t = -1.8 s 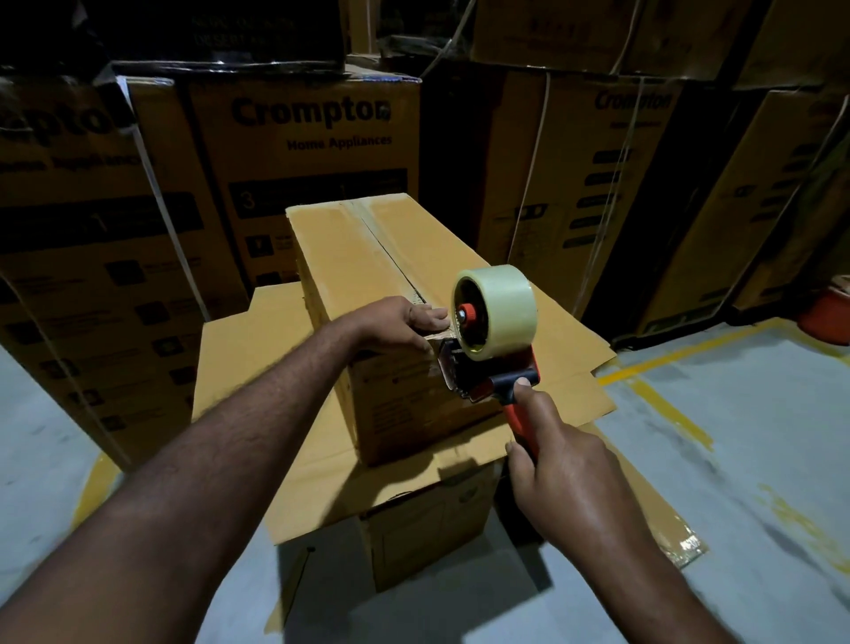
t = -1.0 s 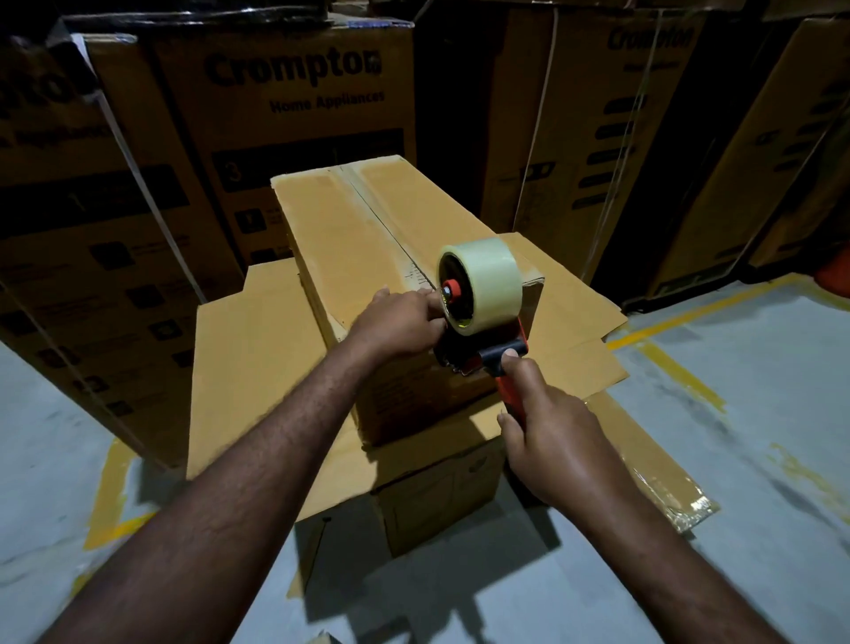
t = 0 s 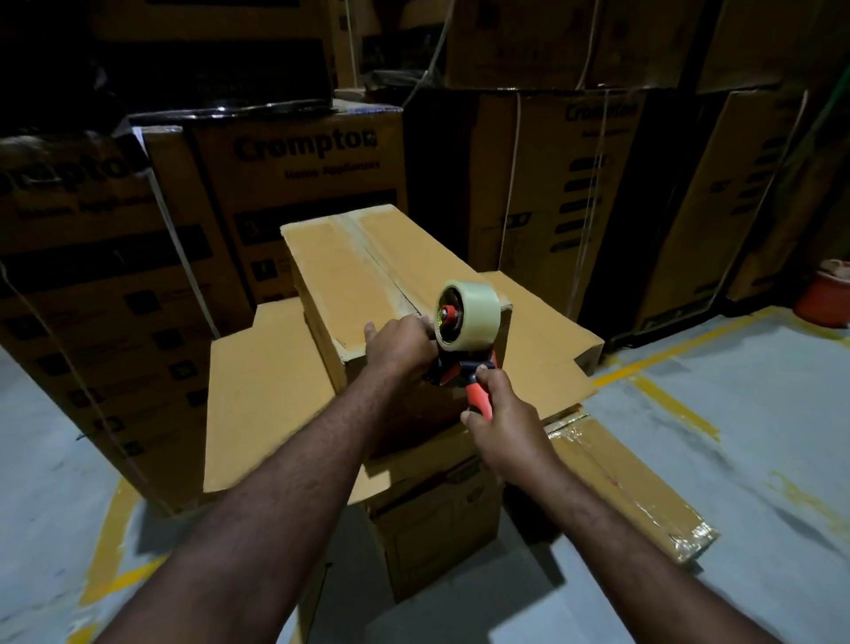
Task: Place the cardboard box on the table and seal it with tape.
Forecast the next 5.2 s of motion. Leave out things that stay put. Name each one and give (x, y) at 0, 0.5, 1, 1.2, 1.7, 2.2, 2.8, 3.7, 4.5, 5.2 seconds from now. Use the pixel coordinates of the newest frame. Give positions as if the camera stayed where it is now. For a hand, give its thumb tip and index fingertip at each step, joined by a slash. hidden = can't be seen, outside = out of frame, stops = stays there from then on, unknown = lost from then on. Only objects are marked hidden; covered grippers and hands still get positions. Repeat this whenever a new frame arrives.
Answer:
red and black tape dispenser with clear tape roll: (467, 351) (454, 344) (449, 347) (436, 381) (485, 342) (537, 286) (453, 261) (440, 234) (391, 212) (395, 202)
brown boAt cardboard box: (385, 308) (385, 308) (385, 308) (385, 308) (396, 310) (421, 321) (408, 316) (426, 301) (412, 297) (412, 297)
left hand: (438, 340)/(440, 339) (425, 334)/(424, 328) (417, 340)/(408, 310) (417, 360)/(415, 307) (439, 316)/(441, 307) (432, 349)/(446, 320) (392, 319)/(383, 320) (320, 303)/(318, 282) (345, 245)/(365, 243) (362, 253)/(369, 247)
right hand: (466, 407)/(479, 363) (467, 403)/(472, 355) (461, 406)/(468, 357) (447, 438)/(454, 390) (503, 386)/(505, 350) (550, 324)/(556, 284) (469, 304)/(469, 266) (454, 285)/(451, 244) (417, 262)/(411, 221) (423, 240)/(413, 214)

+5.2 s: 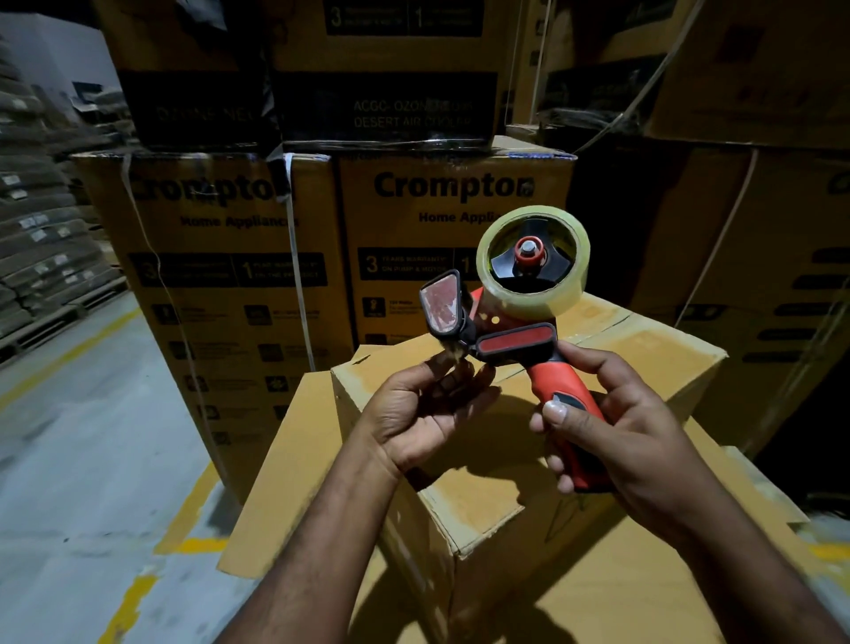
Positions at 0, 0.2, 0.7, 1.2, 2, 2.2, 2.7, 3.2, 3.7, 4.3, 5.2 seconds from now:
red and black tape dispenser with clear tape roll: (522, 327) (524, 324) (509, 328) (471, 335) (399, 357) (399, 356) (398, 366) (387, 370) (394, 375) (383, 374) (431, 432)
brown boAt cardboard box: (518, 432) (518, 432) (518, 432) (518, 432) (518, 432) (518, 432) (518, 432) (518, 432) (518, 432) (518, 432) (542, 444)
left hand: (457, 365)/(472, 355) (447, 381)/(466, 349) (424, 373)/(443, 371) (394, 399)/(412, 382) (382, 339)/(384, 332) (362, 329)/(361, 329) (347, 355)/(357, 341) (345, 365)/(359, 341) (323, 357)/(326, 358) (357, 357)/(356, 381) (401, 401)/(408, 381)
right hand: (554, 426)/(550, 342) (550, 424)/(558, 340) (542, 428)/(545, 343) (509, 433)/(509, 351) (419, 435)/(428, 361) (413, 433)/(426, 364) (413, 442)/(428, 368) (403, 446)/(417, 371) (412, 447)/(425, 374) (397, 440)/(400, 374) (460, 517)/(450, 431)

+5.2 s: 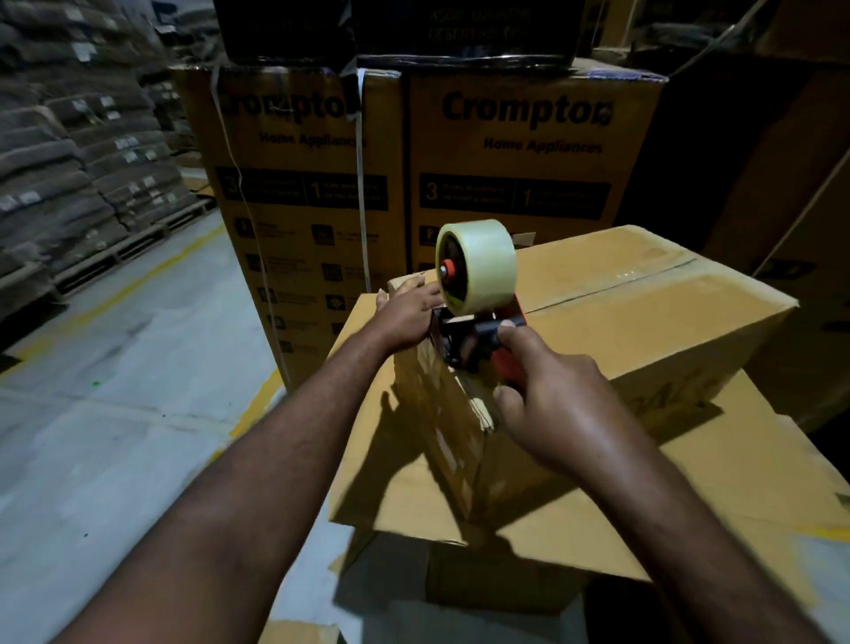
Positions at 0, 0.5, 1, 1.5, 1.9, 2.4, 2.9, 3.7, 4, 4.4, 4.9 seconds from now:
red and black tape dispenser with clear tape roll: (478, 313) (533, 398) (541, 426) (557, 483) (560, 484) (554, 504) (546, 484) (510, 499) (538, 507) (534, 497) (623, 496)
left hand: (451, 307)/(458, 292) (454, 309)/(455, 291) (486, 358)/(490, 344) (478, 359)/(484, 344) (517, 394)/(540, 379) (511, 425)/(524, 415) (502, 420)/(519, 388) (499, 467)/(502, 400) (507, 456)/(531, 412) (504, 436)/(524, 399) (506, 391)/(514, 375)
right hand: (496, 382)/(495, 315) (564, 492)/(561, 397) (575, 531)/(587, 428) (570, 616)/(618, 504) (560, 621)/(605, 516) outside/(579, 547) (542, 617)/(573, 526) (523, 639)/(555, 542) (537, 641)/(568, 560) (537, 624)/(573, 541) (612, 585)/(643, 506)

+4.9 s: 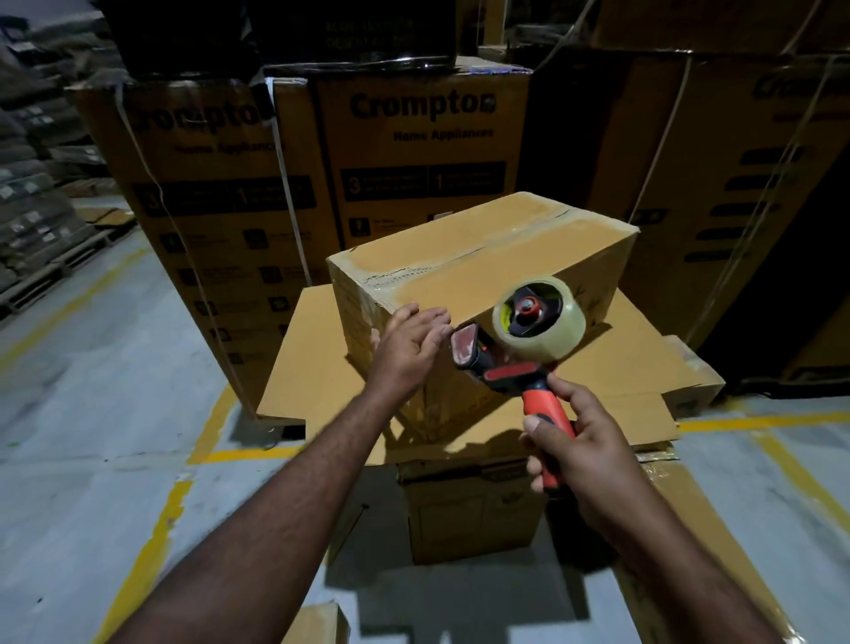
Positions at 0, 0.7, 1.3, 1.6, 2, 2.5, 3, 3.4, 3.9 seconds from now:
red and black tape dispenser with clear tape roll: (526, 364) (557, 340) (579, 279) (590, 198) (600, 162) (622, 170) (589, 183) stops
brown boAt cardboard box: (481, 297) (482, 296) (474, 311) (465, 309) stops
left hand: (440, 323)/(445, 312) (397, 345)/(407, 309) (475, 240)/(477, 287) (518, 162)/(543, 221) (555, 175)/(566, 193) (578, 186)/(578, 188) (553, 204)/(556, 206) (551, 209)/(548, 210) (552, 210)/(546, 222)
right hand: (525, 420)/(540, 369) (582, 378)/(573, 334) (591, 322)/(592, 280) (575, 257)/(604, 207) (578, 218)/(609, 173) (616, 221)/(638, 179) (596, 222)/(610, 188) stops

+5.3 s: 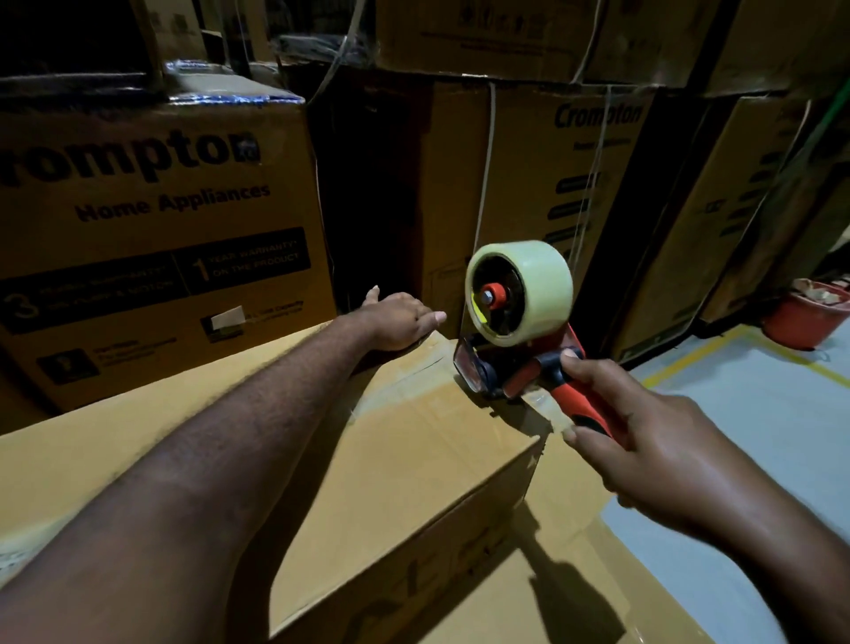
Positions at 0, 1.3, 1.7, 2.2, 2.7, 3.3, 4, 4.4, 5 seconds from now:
red and black tape dispenser with clear tape roll: (521, 345) (660, 456) (843, 575) outside outside outside outside outside (584, 563)
brown boAt cardboard box: (286, 491) (286, 491) (286, 491) (286, 491) (286, 491) (286, 491) (286, 491) (286, 491) (73, 613)
left hand: (440, 316)/(429, 321) (532, 495)/(544, 400) (516, 496)/(543, 401) (485, 489)/(530, 418) (462, 487)/(525, 406) (530, 467)/(539, 410) (517, 483)/(528, 404) (512, 454)/(506, 403) (364, 516)/(358, 457)
right hand: (558, 424)/(555, 347) (664, 546)/(669, 448) (706, 600)/(722, 505) (701, 613)/(716, 521) outside/(767, 606) (651, 638)/(658, 547) outside/(617, 573) (704, 628)/(713, 553) (517, 523)/(511, 489)

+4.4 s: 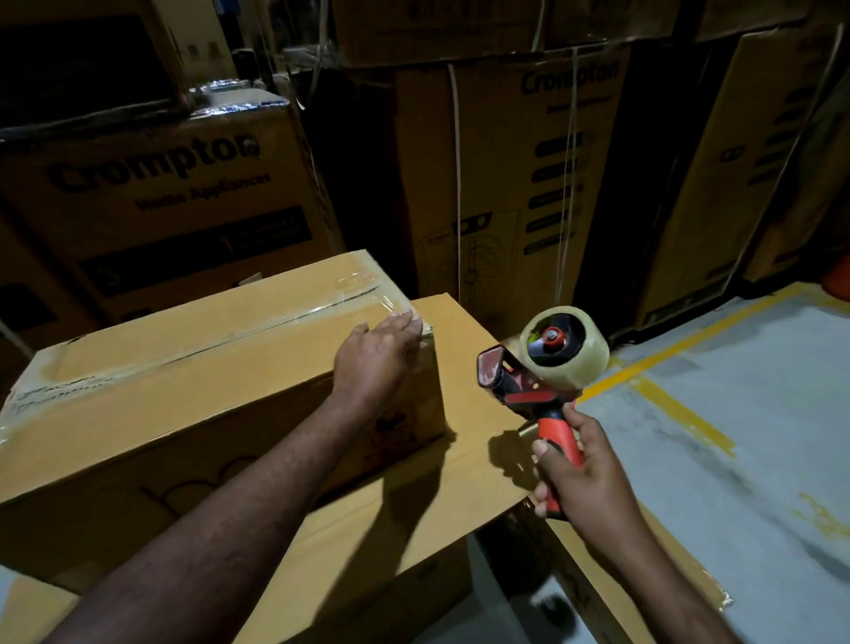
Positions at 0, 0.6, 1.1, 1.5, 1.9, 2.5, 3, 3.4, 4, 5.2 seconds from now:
red and black tape dispenser with clear tape roll: (547, 385) (411, 371) (362, 359) (286, 314) stops
brown boAt cardboard box: (226, 405) (136, 421) (107, 404) (130, 399) (130, 399) (130, 399) (130, 399) (130, 399) (130, 399) (171, 406)
left hand: (418, 341)/(418, 308) (313, 381)/(311, 345) (323, 367)/(323, 319) (323, 379)/(311, 311) (311, 361)/(309, 314) (328, 369)/(326, 354) (321, 365)/(318, 348) (330, 362)/(328, 348) (335, 352)/(319, 313) (153, 355)/(159, 345)
right hand: (537, 445)/(557, 400) (432, 396)/(435, 379) (386, 388)/(397, 377) (315, 367)/(322, 333) (324, 380)/(336, 374) (307, 294)/(319, 303) (297, 265)/(302, 267) (309, 271)/(302, 269) (292, 263)/(290, 256) (318, 313)/(325, 302)

